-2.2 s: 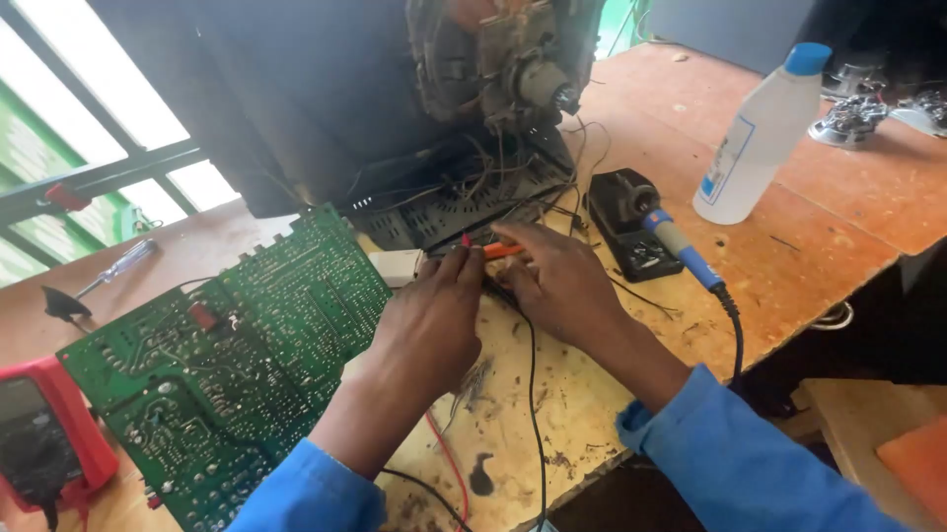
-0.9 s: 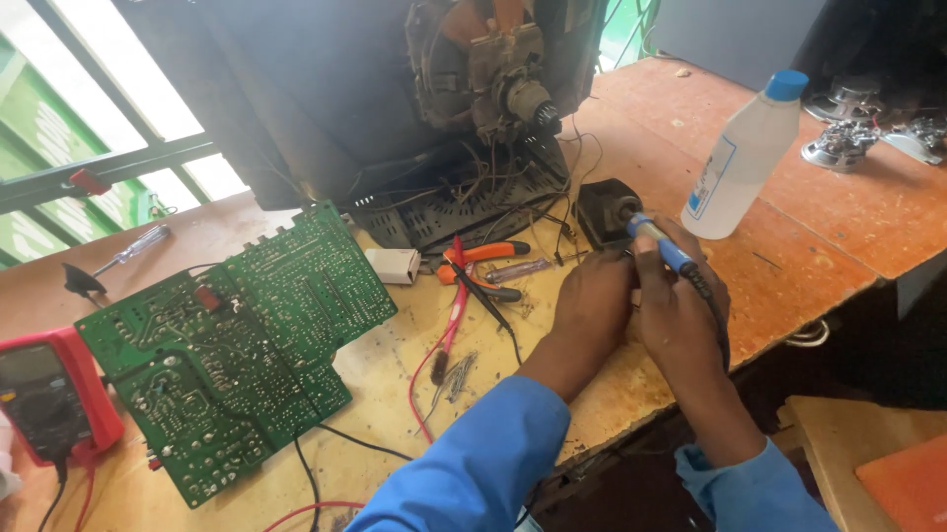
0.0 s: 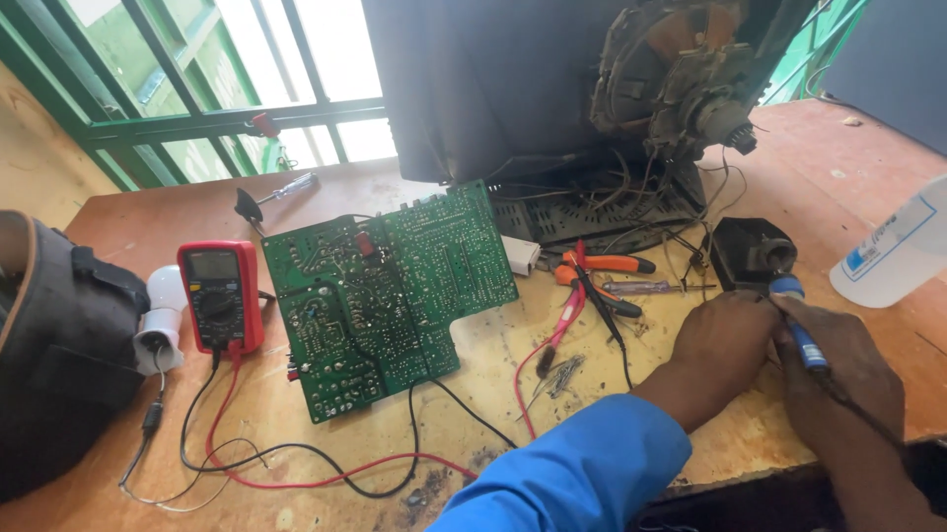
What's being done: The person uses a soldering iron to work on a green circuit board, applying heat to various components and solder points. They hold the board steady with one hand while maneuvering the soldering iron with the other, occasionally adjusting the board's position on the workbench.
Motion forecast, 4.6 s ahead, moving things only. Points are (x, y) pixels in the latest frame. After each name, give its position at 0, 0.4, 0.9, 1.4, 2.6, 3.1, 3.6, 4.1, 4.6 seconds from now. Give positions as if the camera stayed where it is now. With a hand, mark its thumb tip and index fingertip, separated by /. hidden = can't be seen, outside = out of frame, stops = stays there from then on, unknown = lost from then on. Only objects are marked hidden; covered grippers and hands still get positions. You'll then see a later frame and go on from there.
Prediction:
blue and grey soldering iron: (795, 315) (832, 318) (826, 290) (552, 183) (583, 224) (586, 217) (583, 219) (587, 214) (594, 209)
left hand: (753, 340)/(766, 338) (744, 332)/(761, 337) (693, 337)/(697, 333) (290, 219)/(296, 220) (295, 230)/(310, 234) stops
right hand: (785, 331)/(780, 298) (819, 337)/(818, 307) (762, 288)/(769, 279) (534, 185)/(515, 166) (563, 227)/(550, 207) (569, 204)/(551, 206) (564, 216)/(551, 204) (571, 210)/(555, 196) (577, 204)/(562, 191)

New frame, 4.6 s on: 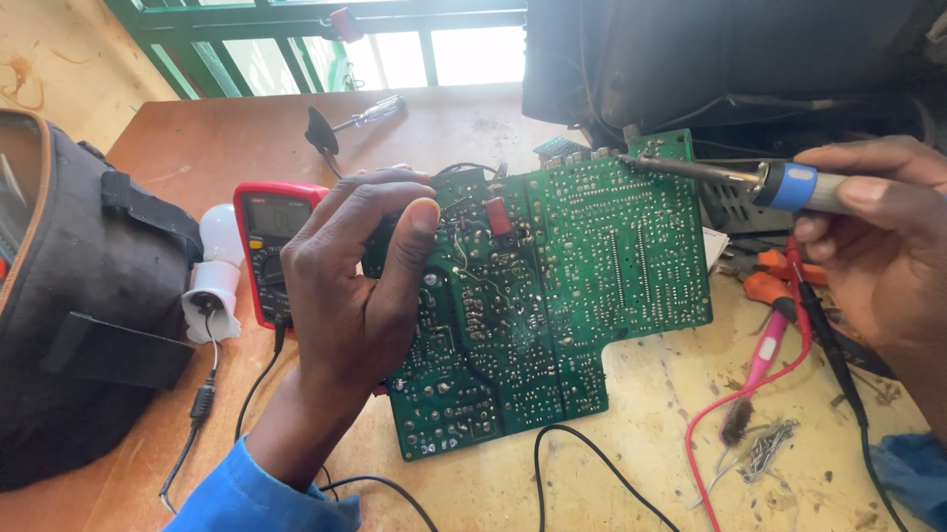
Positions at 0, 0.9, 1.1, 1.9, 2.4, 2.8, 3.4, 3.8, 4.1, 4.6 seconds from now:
blue and grey soldering iron: (815, 189) (808, 196) (807, 198) (818, 197) (809, 210) (766, 269) (737, 286) (738, 286) (740, 283) (762, 264)
right hand: (847, 188)/(805, 161) (828, 213)/(803, 177) (831, 216)/(805, 177) (849, 201)/(816, 171) (831, 219)/(814, 192) (768, 295)/(776, 248) (738, 316)/(747, 265) (739, 319)/(748, 263) (725, 312)/(750, 253) (759, 275)/(769, 227)

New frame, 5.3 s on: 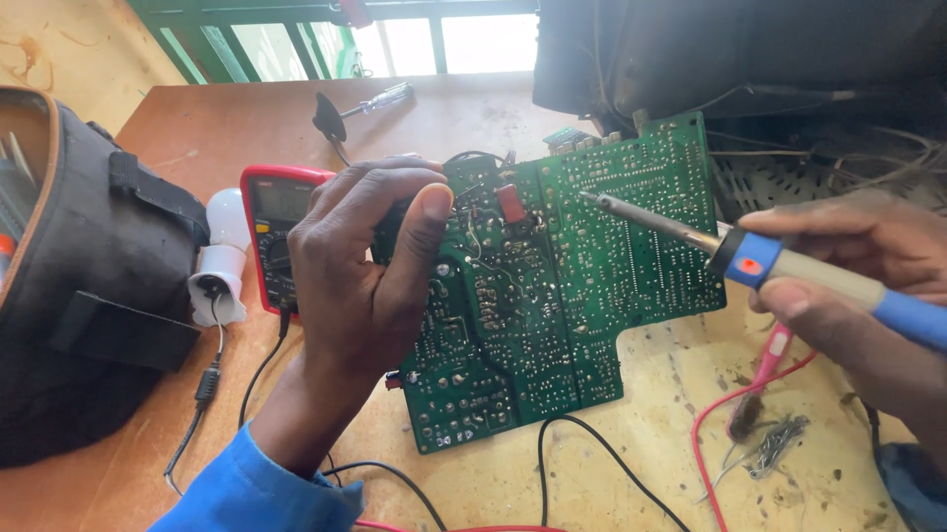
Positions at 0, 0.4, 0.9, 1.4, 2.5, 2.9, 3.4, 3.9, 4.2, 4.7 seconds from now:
blue and grey soldering iron: (777, 266) (752, 268) (743, 275) (768, 262) (843, 255) (846, 255) (844, 254) (881, 225) stops
right hand: (766, 290)/(753, 225) (745, 288)/(727, 232) (733, 306)/(727, 243) (764, 287)/(735, 224) (829, 271)/(805, 222) (836, 264)/(811, 222) (840, 265)/(814, 218) (871, 213)/(870, 201) (899, 229)/(873, 200) (901, 217)/(889, 201)

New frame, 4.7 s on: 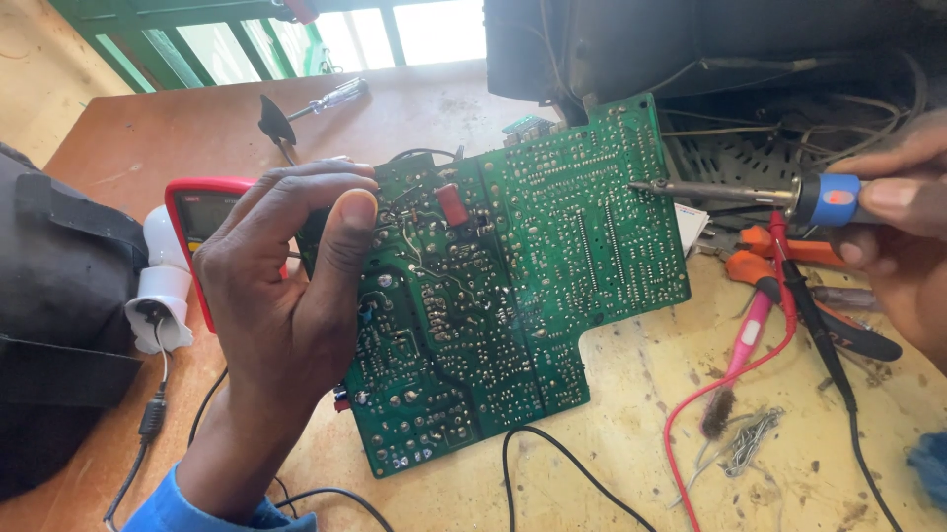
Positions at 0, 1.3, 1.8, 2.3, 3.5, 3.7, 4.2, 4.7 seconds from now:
blue and grey soldering iron: (854, 199) (853, 199) (852, 202) (848, 203) (844, 207) (840, 209) (849, 194) (849, 178)
green circuit board: (494, 282) (488, 282) (485, 285) (485, 288) (476, 301) stops
left hand: (361, 193)/(377, 200) (393, 205)/(383, 199) (410, 216)/(391, 201) (413, 231)/(401, 204) (415, 237)/(402, 213) (418, 239)/(404, 211) (417, 233)/(403, 206) (426, 225)/(413, 203)
right hand: (868, 187)/(856, 172) (867, 195)/(860, 173) (861, 200)/(858, 171) (860, 199)/(854, 174) (845, 204)/(850, 184) (845, 203)/(860, 187) (849, 183)/(852, 174) (845, 162)/(843, 156)

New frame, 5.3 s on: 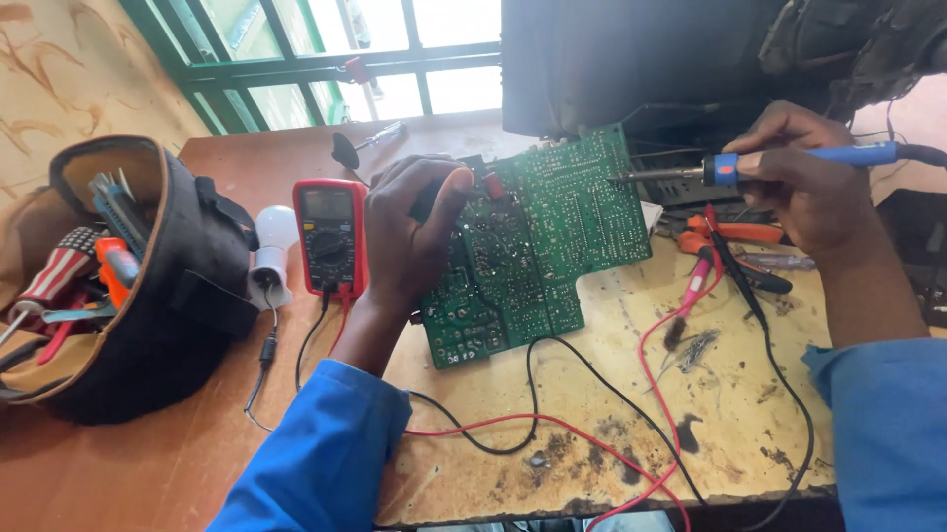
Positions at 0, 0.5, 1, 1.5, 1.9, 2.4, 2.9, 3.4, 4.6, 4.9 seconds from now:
blue and grey soldering iron: (744, 167) (663, 135) (638, 164) (642, 160) (641, 158) (632, 153) (636, 129) (622, 162) (608, 174) (605, 175)
small red capacitor: (493, 186) (493, 186) (493, 186) (493, 177) (491, 180) (492, 185) (483, 189) (474, 182) (475, 191) (475, 193)
left hand: (466, 172)/(472, 191) (458, 176)/(469, 190) (477, 178)/(470, 180) (500, 180)/(478, 170) (497, 180)/(477, 167) (498, 187)/(476, 156) (494, 191)/(453, 162) (476, 187)/(458, 176) (481, 208)/(477, 193) (484, 210)/(473, 193)
right hand: (747, 160)/(742, 157) (662, 129)/(659, 126) (636, 157)/(633, 155) (642, 151)/(635, 149) (639, 148)/(634, 146) (626, 153)/(623, 137) (643, 119)/(624, 113) (619, 155)/(606, 147) (601, 173)/(593, 163) (597, 173)/(590, 163)

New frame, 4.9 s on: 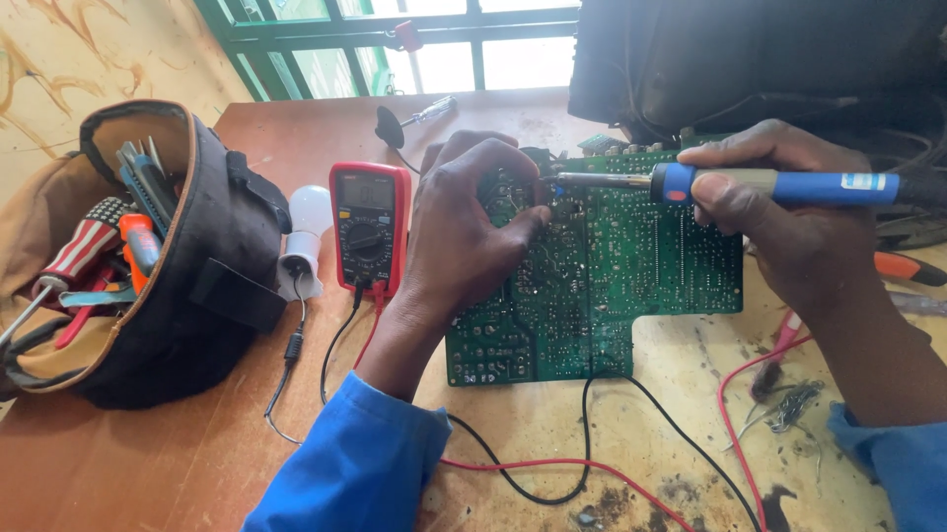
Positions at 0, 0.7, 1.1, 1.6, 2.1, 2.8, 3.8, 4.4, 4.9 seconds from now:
blue and grey soldering iron: (707, 183) (722, 191) (711, 197) stops
small red capacitor: (540, 194) (543, 196) (540, 196) (542, 195) (541, 199) (541, 201) (405, 206) hidden hidden
left hand: (547, 214)/(537, 194) (537, 216)/(538, 199) (538, 213)/(536, 196) (540, 208)/(541, 198) (537, 216)/(539, 202) (535, 218)/(540, 207) (406, 222)/(410, 210) (416, 283)/(420, 273) (418, 283)/(428, 258)
right hand: (698, 181)/(687, 166) (718, 177)/(702, 171) (703, 192)/(690, 180) (707, 200)/(689, 184) (698, 202)/(692, 186) (701, 199)/(691, 183) stops

